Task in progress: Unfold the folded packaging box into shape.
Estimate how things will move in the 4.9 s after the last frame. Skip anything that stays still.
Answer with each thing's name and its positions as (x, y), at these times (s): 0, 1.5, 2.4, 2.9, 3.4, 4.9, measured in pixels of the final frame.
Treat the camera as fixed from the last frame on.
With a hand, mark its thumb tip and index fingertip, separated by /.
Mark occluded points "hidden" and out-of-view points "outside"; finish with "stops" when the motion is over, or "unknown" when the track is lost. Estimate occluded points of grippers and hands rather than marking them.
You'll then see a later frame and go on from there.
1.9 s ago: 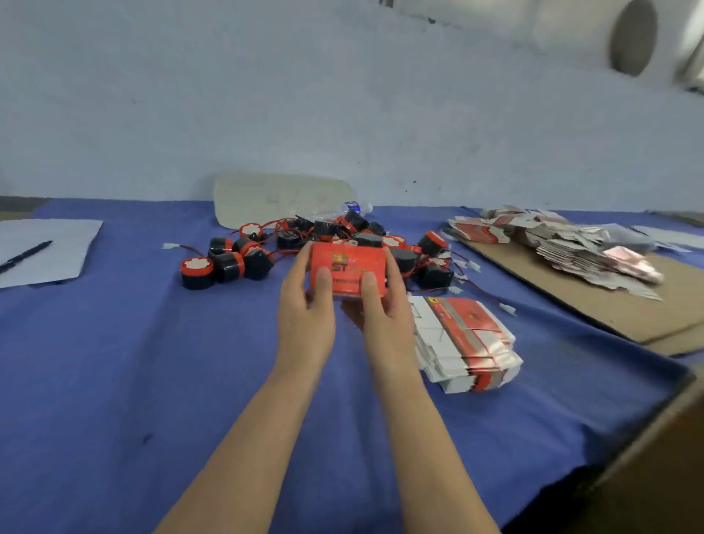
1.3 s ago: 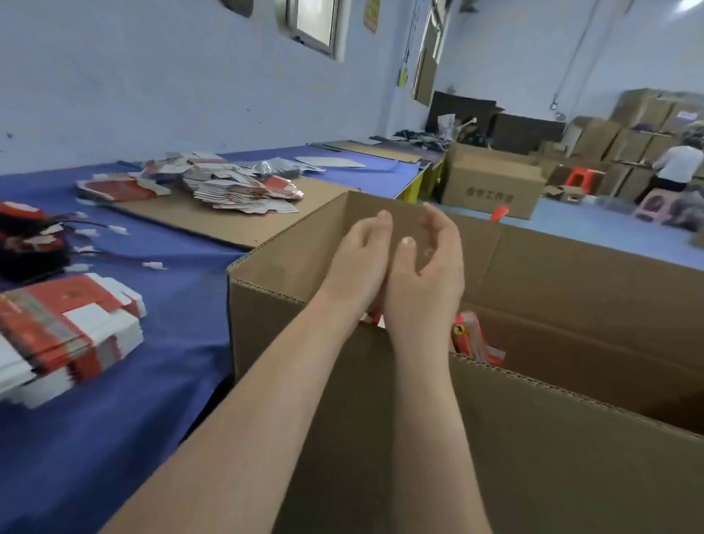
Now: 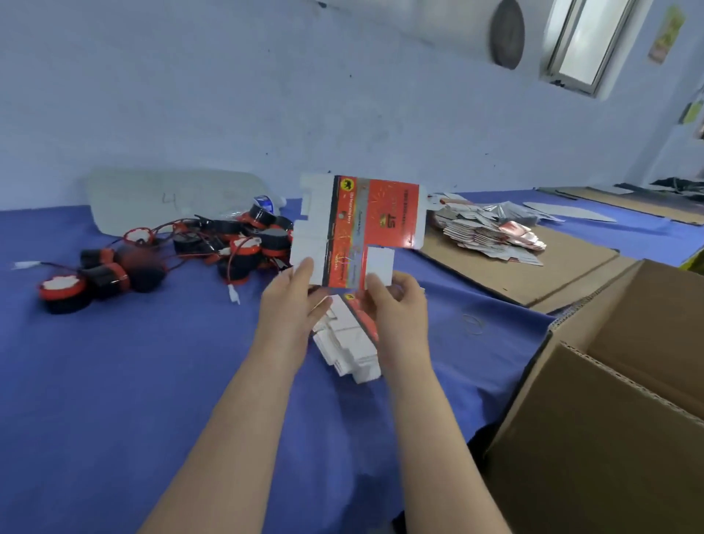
red and white packaging box: (355, 232) (128, 324) (134, 334) (118, 340) (133, 339) (129, 344)
left hand: (309, 260)/(319, 259) (38, 317)/(60, 303) (76, 340)/(74, 301) (48, 333)/(65, 301) (69, 339)/(83, 312) (51, 342)/(73, 325)
right hand: (364, 278)/(367, 279) (128, 310)/(117, 283) (129, 327)/(105, 293) (84, 341)/(65, 316) (115, 339)/(98, 316) (116, 295)/(113, 318)

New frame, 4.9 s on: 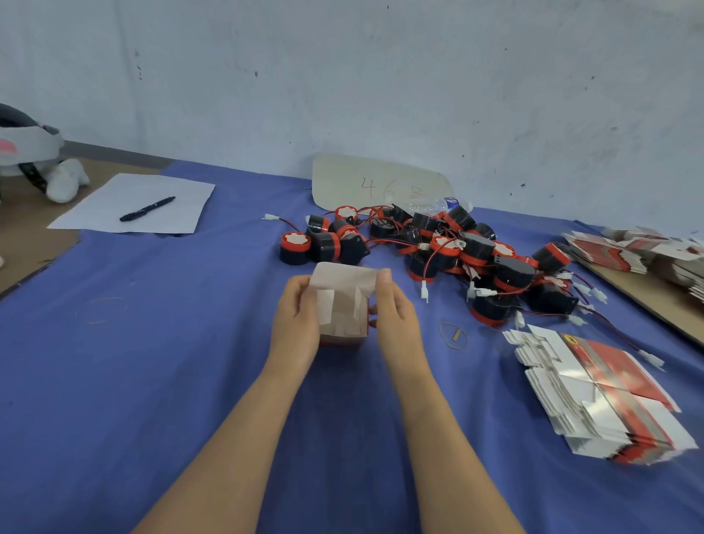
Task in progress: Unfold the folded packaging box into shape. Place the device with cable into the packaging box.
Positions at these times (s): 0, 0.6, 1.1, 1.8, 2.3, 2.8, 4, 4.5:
red and white packaging box: (342, 309) (341, 327) (348, 307) (340, 288) (353, 304) (352, 319) (249, 228) (353, 311)
black and red round device with cable: (295, 248) (295, 248) (295, 248) (295, 248) (295, 248) (295, 248) (309, 292) (367, 291)
left hand: (309, 290)/(325, 282) (315, 273)/(326, 285) (302, 259)/(309, 263) (299, 258)/(340, 260) (350, 290)/(338, 283) (310, 303)/(324, 317) (242, 232)/(188, 239) (369, 327)/(355, 322)
right hand: (373, 268)/(353, 286) (360, 285)/(376, 313) (391, 271)/(381, 279) (370, 273)/(378, 270) (401, 286)/(392, 276) (381, 295)/(396, 332) (304, 302)/(314, 279) (346, 293)/(384, 270)

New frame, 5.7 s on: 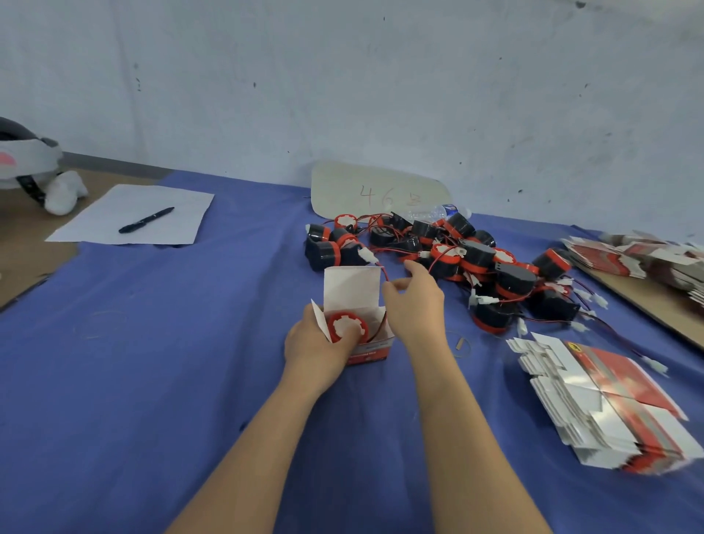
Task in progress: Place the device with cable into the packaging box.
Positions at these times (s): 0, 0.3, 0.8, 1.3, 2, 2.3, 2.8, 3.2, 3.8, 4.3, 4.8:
right hand: (390, 279)/(403, 257) (393, 288)/(383, 280) (415, 319)/(410, 308) (360, 313)/(367, 328) (373, 322)/(380, 304) (375, 322)/(370, 305) (392, 311)/(383, 320) (384, 312)/(381, 318) (364, 308)/(369, 296) (370, 310)/(368, 310) (363, 316)/(362, 340)

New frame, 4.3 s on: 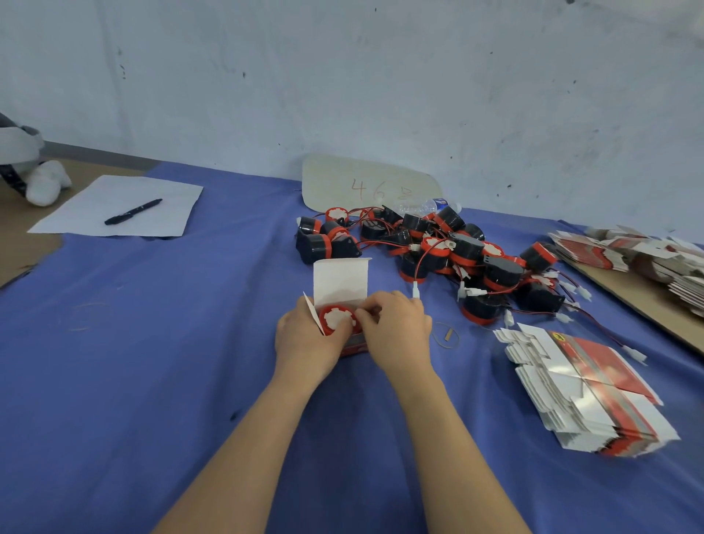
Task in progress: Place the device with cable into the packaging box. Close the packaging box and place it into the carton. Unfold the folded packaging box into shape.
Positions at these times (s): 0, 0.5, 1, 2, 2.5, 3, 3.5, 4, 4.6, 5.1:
red and white packaging box: (343, 324) (341, 325) (337, 317) (348, 324) (347, 317) (343, 316) (365, 293) outside hidden hidden
red and white packaging box: (586, 379) (586, 379) (586, 379) (586, 379) (586, 379) (586, 379) (586, 379) (586, 379) (597, 383) (586, 350)
left hand: (346, 312)/(324, 310) (342, 311)/(320, 308) (314, 287)/(321, 272) (336, 316)/(346, 295) (329, 307)/(332, 286) (329, 308)/(329, 302) (350, 280)/(340, 259) outside (555, 360)/(512, 334) (564, 338)/(519, 309)
right hand: (361, 301)/(359, 301) (355, 306)/(353, 330) (357, 302)/(354, 299) (355, 321)/(346, 295) (355, 306)/(339, 295) (357, 312)/(356, 295) (394, 290)/(393, 272) unknown

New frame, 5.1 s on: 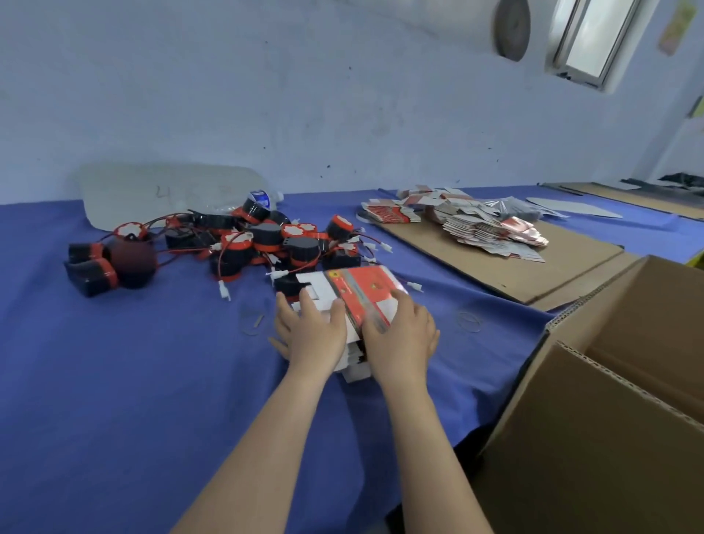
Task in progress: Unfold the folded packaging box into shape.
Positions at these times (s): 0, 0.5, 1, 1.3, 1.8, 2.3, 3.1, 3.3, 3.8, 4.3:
red and white packaging box: (347, 299) (195, 257) (55, 307) (63, 319) (86, 314) (98, 321) (85, 341) (85, 345) (97, 343) (104, 330)
left hand: (331, 295)/(301, 281) (129, 258)/(133, 217) outside (39, 334)/(18, 297) (58, 315)/(44, 277) (65, 338)/(39, 282) (51, 342)/(59, 291) (38, 330)/(57, 289) (40, 321)/(58, 291) (61, 314)/(80, 301)
right hand: (373, 308)/(397, 284) (233, 244)/(242, 227) (107, 299)/(94, 270) (113, 297)/(92, 314) (97, 290)/(92, 295) (136, 312)/(106, 268) (76, 321)/(70, 321) (74, 326)/(82, 317) (101, 322)/(91, 314) (105, 317)/(166, 265)

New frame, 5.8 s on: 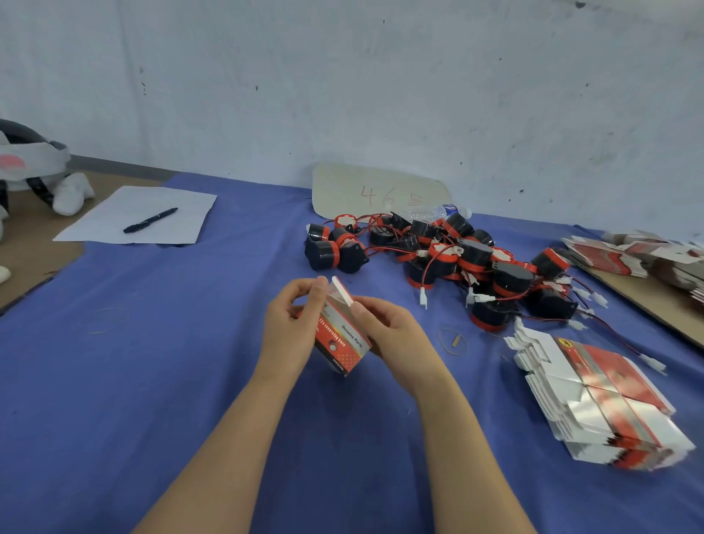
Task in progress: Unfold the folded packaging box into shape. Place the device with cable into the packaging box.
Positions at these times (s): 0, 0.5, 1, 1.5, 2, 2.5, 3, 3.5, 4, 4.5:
red and white packaging box: (341, 330) (347, 322) (335, 312) (359, 301) (345, 326) (283, 291) (284, 289) (345, 308) (352, 322) (362, 327)
black and red round device with cable: (351, 257) (351, 257) (351, 257) (351, 257) (351, 257) (351, 257) (343, 255) (376, 283) (346, 290) (343, 296)
left hand: (320, 276)/(326, 288) (318, 271)/(328, 279) (300, 266)/(349, 272) (342, 294)/(341, 293) (296, 314)/(295, 296) (275, 291)/(241, 277) (279, 294)/(219, 278) (334, 301)/(289, 275) (343, 317)/(331, 277) (351, 319)/(344, 306)
right hand: (354, 304)/(339, 302) (385, 297)/(376, 319) (359, 315)/(360, 335) (392, 292)/(385, 327) (391, 319)/(394, 340) (357, 276)/(362, 263) (356, 262)/(350, 281) (414, 268)/(416, 264) (378, 283)/(374, 282) (344, 271)/(359, 309)

